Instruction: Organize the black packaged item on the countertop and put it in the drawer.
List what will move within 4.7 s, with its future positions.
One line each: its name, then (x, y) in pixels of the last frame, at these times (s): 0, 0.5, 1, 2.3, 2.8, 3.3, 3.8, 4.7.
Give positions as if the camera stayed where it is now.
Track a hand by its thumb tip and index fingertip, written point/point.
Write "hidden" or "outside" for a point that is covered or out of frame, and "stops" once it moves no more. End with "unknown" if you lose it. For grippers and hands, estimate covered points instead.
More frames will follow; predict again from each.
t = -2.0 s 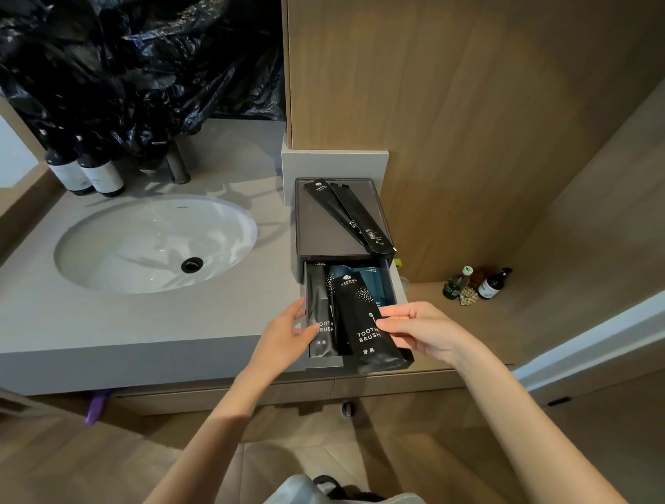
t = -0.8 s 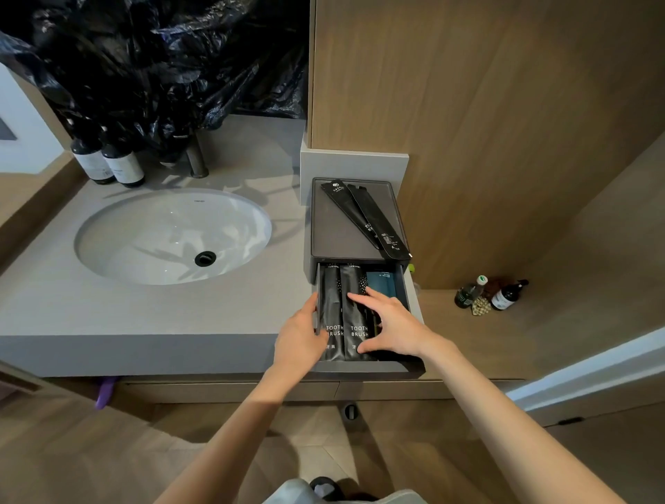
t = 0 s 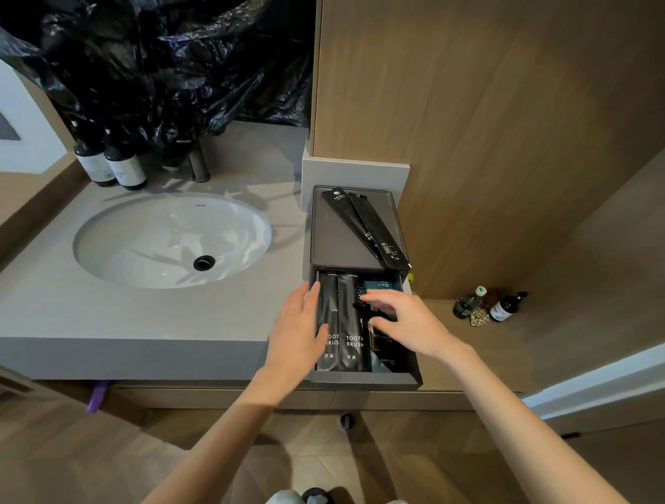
black toothbrush packet: (376, 231) (374, 223) (368, 223) (329, 268) (368, 282) (363, 303) (428, 356) (371, 324)
black toothbrush packet: (351, 221) (351, 221) (348, 217) (281, 253) (292, 296) (322, 304) (308, 311) (325, 333)
left hand: (325, 322)/(315, 280) (351, 328)/(354, 295) (349, 330)/(351, 299) (310, 245)/(314, 246) (316, 269)/(311, 251) (357, 284)/(348, 275) (339, 296)/(332, 280) (346, 315)/(344, 314)
right hand: (370, 319)/(358, 293) (374, 243)/(385, 226) (367, 244)/(376, 223) (355, 299)/(346, 266) (392, 287)/(382, 274) (378, 313)/(371, 309) (433, 348)/(428, 355) (394, 336)/(383, 325)

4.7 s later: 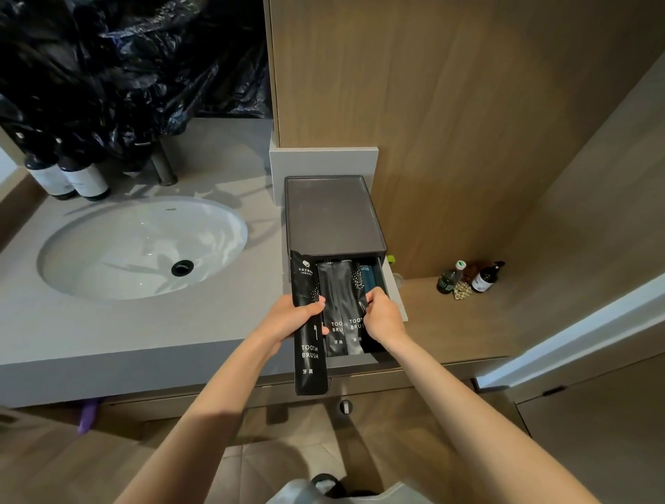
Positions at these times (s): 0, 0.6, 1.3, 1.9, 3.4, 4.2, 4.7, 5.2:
black toothbrush packet: (309, 322) (289, 322) (297, 318) (350, 304) (371, 302) stops
left hand: (328, 302)/(326, 301) (310, 298)/(308, 293) (313, 288)/(315, 287) (333, 258)/(350, 277) (330, 321)/(327, 283) (336, 339)/(330, 290) (332, 335)/(326, 291) (330, 336)/(330, 306)
right hand: (378, 317)/(366, 307) (335, 319)/(334, 278) (346, 309)/(340, 278) (335, 335)/(346, 276) (351, 318)/(360, 286) (342, 346)/(341, 294) (353, 335)/(348, 296) (350, 330)/(335, 305)

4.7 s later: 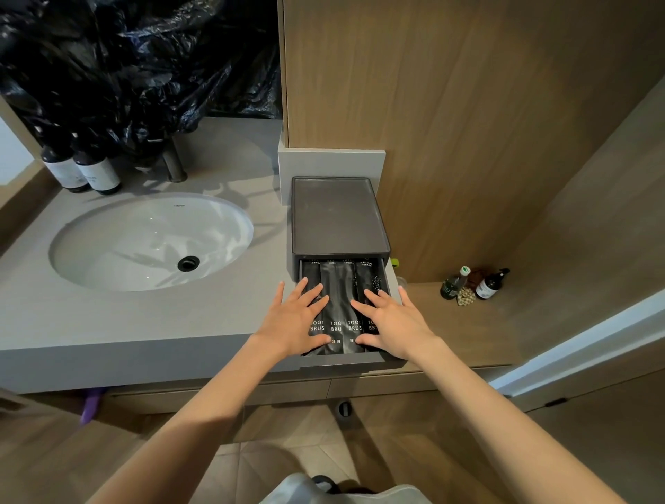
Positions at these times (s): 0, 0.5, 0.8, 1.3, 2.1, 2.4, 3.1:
dark gray organizer drawer: (348, 311) (348, 311) (348, 311) (347, 312) (344, 289) (342, 280) (339, 264)
left hand: (333, 333)/(328, 289) (331, 334)/(332, 304) (332, 334)/(332, 305) (326, 372)/(322, 347) (316, 322)/(317, 290) (316, 298)/(317, 249) (300, 256)/(310, 244)
right hand: (354, 334)/(351, 295) (351, 329)/(337, 304) (349, 329)/(340, 302) (373, 364)/(367, 343) (374, 316)/(366, 295) (369, 295)/(365, 251) (373, 253)/(364, 233)

